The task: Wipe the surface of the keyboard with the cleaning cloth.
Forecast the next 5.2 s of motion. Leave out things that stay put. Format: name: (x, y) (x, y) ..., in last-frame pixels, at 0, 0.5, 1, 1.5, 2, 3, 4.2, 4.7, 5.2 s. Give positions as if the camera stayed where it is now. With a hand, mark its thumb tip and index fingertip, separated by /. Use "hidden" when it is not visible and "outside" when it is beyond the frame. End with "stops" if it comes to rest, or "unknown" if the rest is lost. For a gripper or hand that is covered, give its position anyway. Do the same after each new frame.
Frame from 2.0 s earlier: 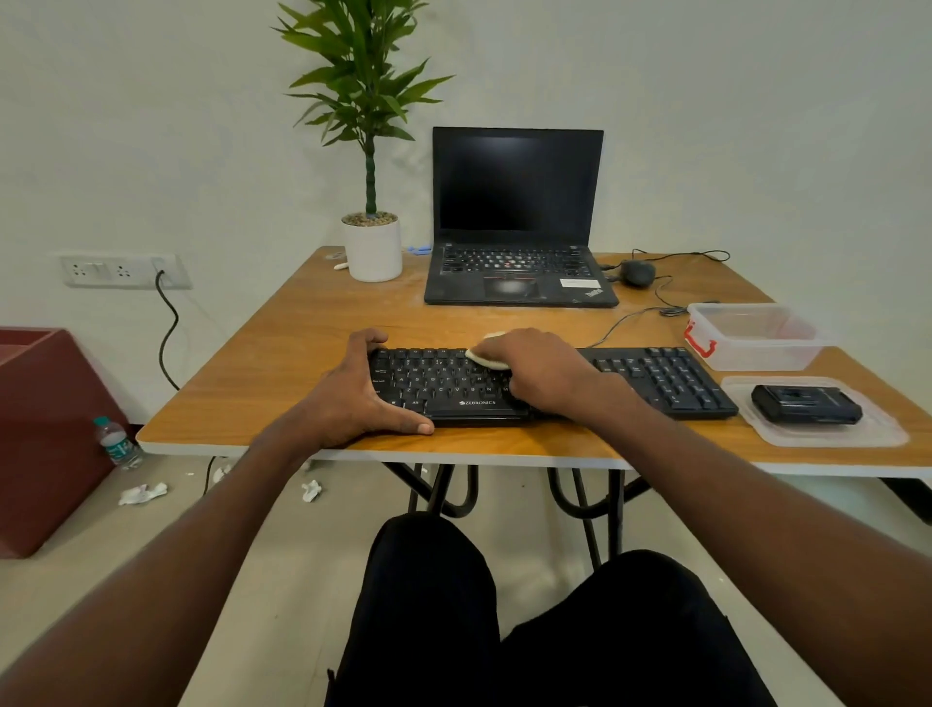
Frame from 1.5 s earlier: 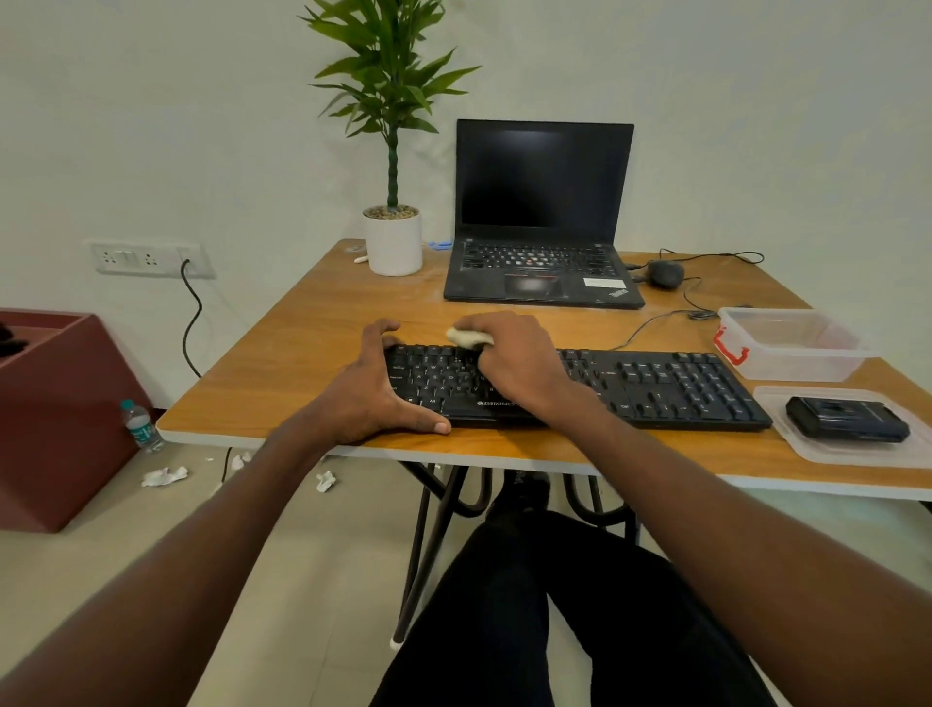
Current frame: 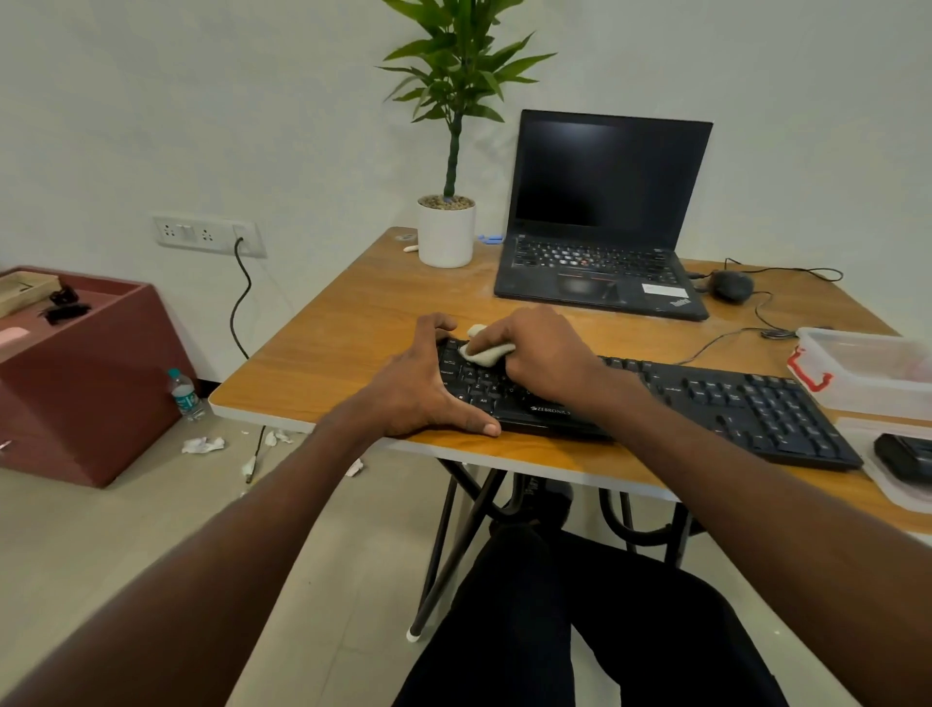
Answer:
beige cleaning cloth: (486, 351) (526, 349) (551, 346) (557, 356) (582, 359) (643, 367) (695, 367) (738, 355) (697, 373)
left hand: (504, 431)/(463, 328) (501, 432)/(462, 329) (501, 429)/(461, 333) (498, 430)/(464, 336) (498, 430)/(464, 335) (500, 430)/(467, 337) (639, 395)/(585, 356) (683, 390)/(625, 341) (673, 391)/(626, 368)
right hand: (514, 361)/(474, 346) (546, 361)/(506, 354) (567, 356)/(530, 348) (571, 362)/(540, 352) (599, 358)/(570, 349) (663, 371)/(643, 349) (706, 382)/(678, 352) (742, 372)/(733, 336) (727, 388)/(686, 362)

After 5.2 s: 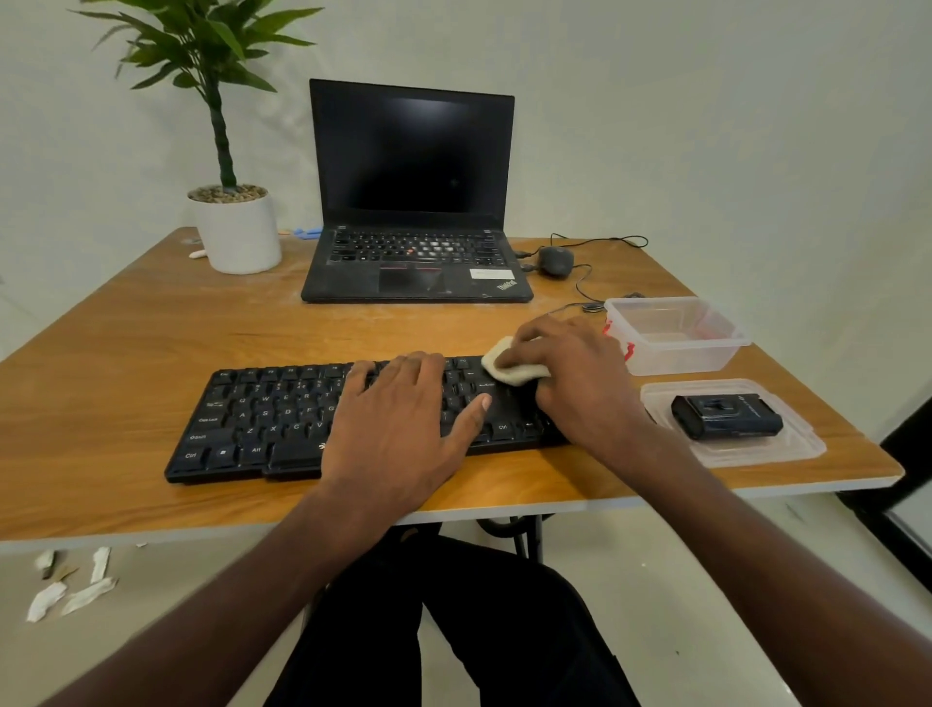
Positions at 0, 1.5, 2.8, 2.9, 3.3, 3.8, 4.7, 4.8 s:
beige cleaning cloth: (513, 364) (583, 360) (601, 359) (593, 361) (559, 368) (577, 364) (613, 352) (614, 354)
left hand: (481, 395)/(440, 372) (466, 397)/(428, 382) (456, 403)/(424, 386) stops
right hand: (541, 377)/(501, 355) (598, 369)/(584, 350) (612, 364)/(602, 351) (603, 366)/(596, 354) (572, 376)/(531, 353) (595, 371)/(561, 354) (626, 358)/(616, 346) (625, 360)/(620, 351)

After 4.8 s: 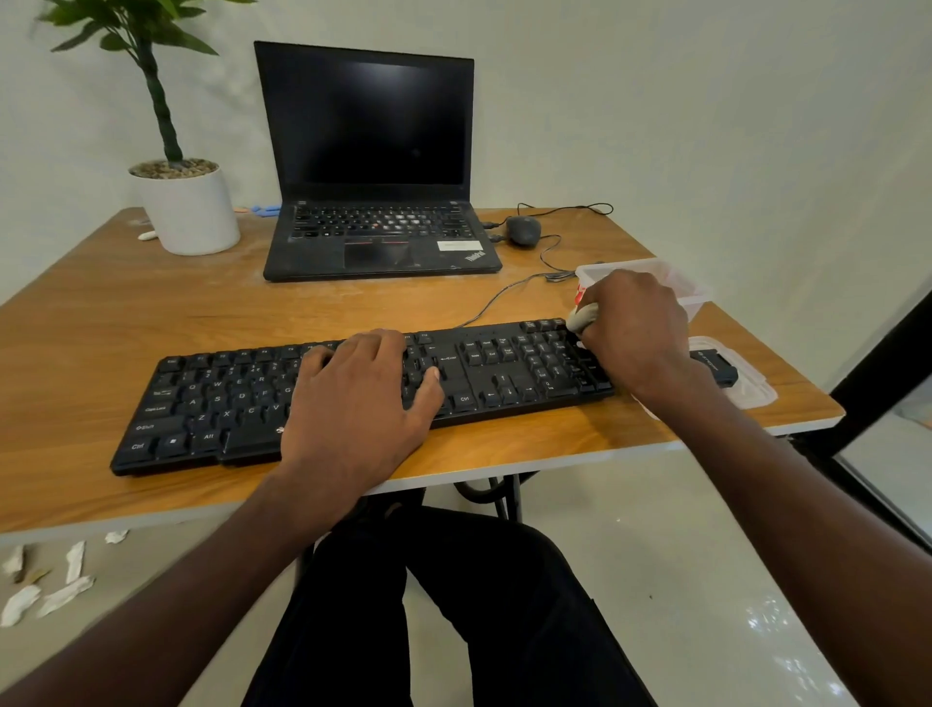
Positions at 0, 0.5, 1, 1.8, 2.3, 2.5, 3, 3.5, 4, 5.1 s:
beige cleaning cloth: (581, 316) (517, 333) (494, 311) (434, 333) (420, 324) (390, 324) (241, 328) (168, 351) (156, 349) (229, 343)
left hand: (430, 370)/(397, 355) (431, 370)/(398, 356) (426, 348)/(396, 311) (394, 300)/(404, 315) (395, 312)/(392, 301) (343, 310)/(334, 297) (164, 476)/(179, 344) (173, 468)/(182, 339) (179, 466)/(183, 341) (170, 468)/(181, 347)
right hand: (592, 322)/(586, 314) (528, 347)/(502, 328) (501, 301)/(497, 292) (446, 326)/(442, 306) (421, 318)/(416, 315) (383, 343)/(385, 328) (212, 352)/(215, 310) (171, 372)/(173, 344) (168, 375)/(167, 350) (226, 346)/(236, 322)

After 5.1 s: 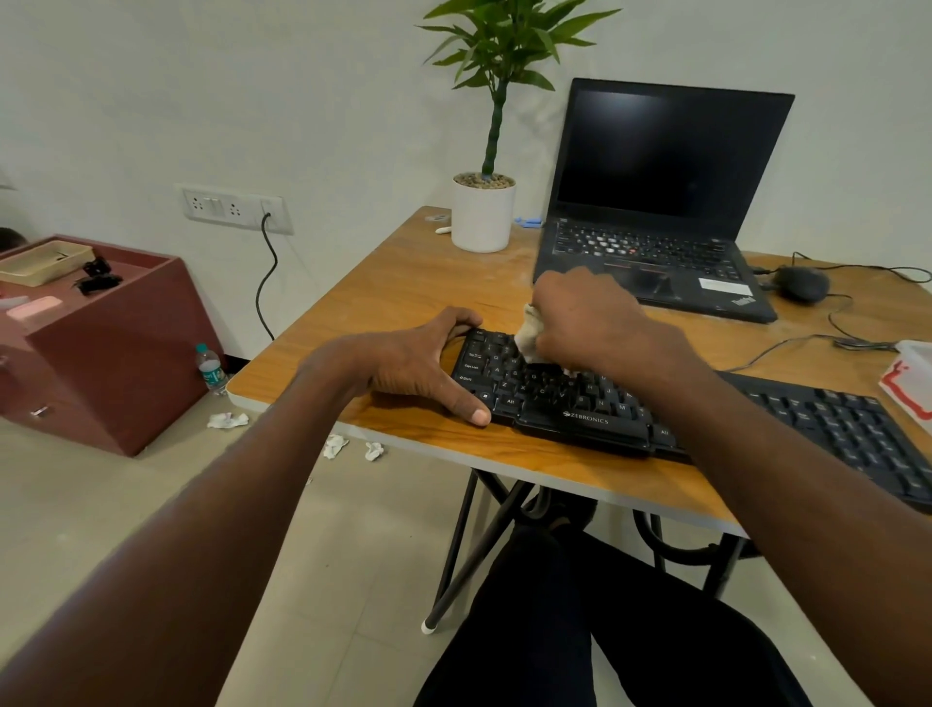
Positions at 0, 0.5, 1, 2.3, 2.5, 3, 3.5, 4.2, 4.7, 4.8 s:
beige cleaning cloth: (530, 334) (481, 326) (500, 346) (514, 354) (543, 341) (520, 339) (505, 336) (509, 348) (526, 362) (540, 356)
right hand: (526, 335)/(541, 318) (493, 347)/(482, 328) (504, 352)/(483, 344) (530, 361)/(491, 345) (551, 358)/(520, 343) (524, 349)/(501, 327) (508, 359)/(506, 343) (527, 362)/(513, 347) (545, 371)/(521, 355) (548, 355)/(536, 344)

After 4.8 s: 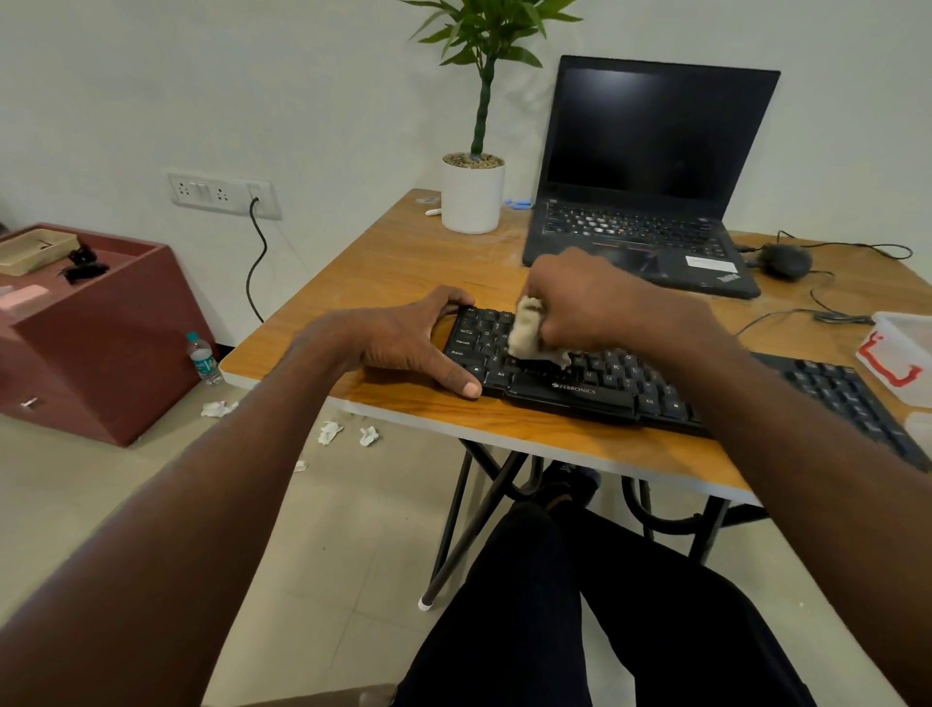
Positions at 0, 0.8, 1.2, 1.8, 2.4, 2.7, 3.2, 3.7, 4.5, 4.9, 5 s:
beige cleaning cloth: (529, 331) (562, 325) (553, 332) (549, 329) (556, 342) (580, 327) (576, 326) (579, 339) (595, 349) (642, 350) (630, 366)
left hand: (474, 391)/(476, 307) (470, 389)/(477, 306) (474, 391)/(478, 306) (475, 391)/(478, 305) (471, 393)/(477, 307) (470, 391)/(478, 307) (471, 389)/(481, 309) (505, 390)/(507, 294) (533, 416)/(538, 312) (527, 410)/(538, 308) (526, 409)/(537, 308)
right hand: (537, 330)/(524, 320) (568, 323)/(565, 320) (565, 337)/(541, 329) (562, 346)/(535, 334) (569, 358)/(545, 345) (586, 337)/(563, 325) (585, 332)/(561, 326) (577, 360)/(556, 339) (619, 361)/(579, 338) (647, 365)/(612, 342) (639, 374)/(594, 357)

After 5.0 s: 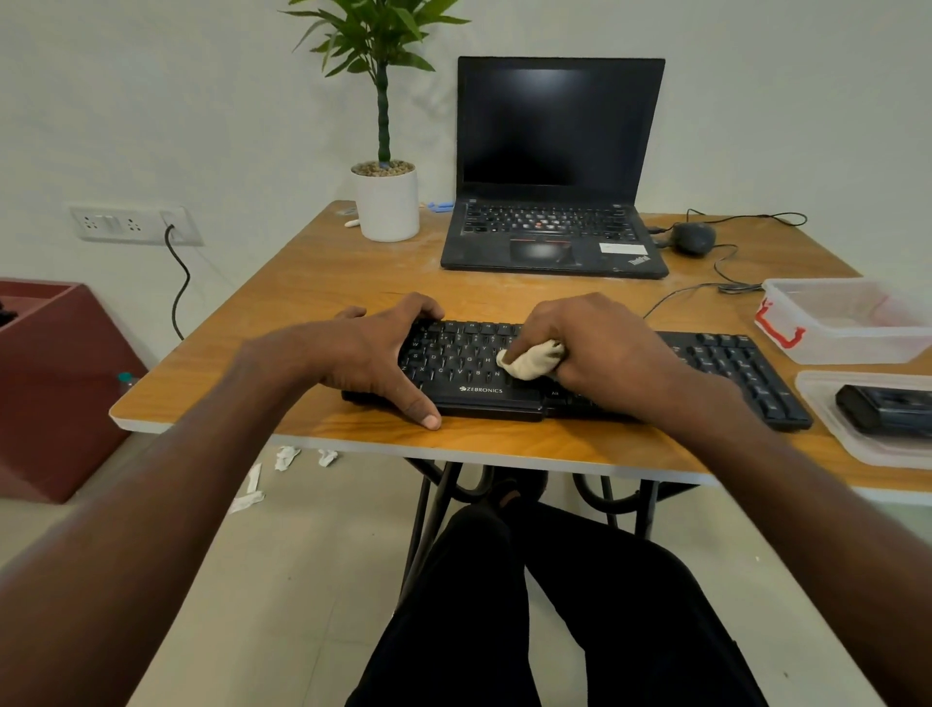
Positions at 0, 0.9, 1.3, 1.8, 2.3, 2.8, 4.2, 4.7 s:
beige cleaning cloth: (533, 360) (563, 351) (548, 348) (584, 333) (563, 338) (604, 344) (639, 355) (627, 356)
left hand: (434, 417)/(444, 312) (433, 421)/(446, 315) (434, 423)/(445, 318) (433, 422)/(447, 317) (463, 402)/(452, 309) (530, 424)/(516, 319) (527, 348)/(516, 348) (526, 349)/(513, 345)
right hand: (544, 367)/(498, 356) (566, 355)/(537, 354) (560, 345)/(527, 339) (593, 335)/(562, 322) (570, 350)/(534, 337) (604, 341)/(574, 327) (651, 357)/(622, 334) (649, 368)/(602, 334)

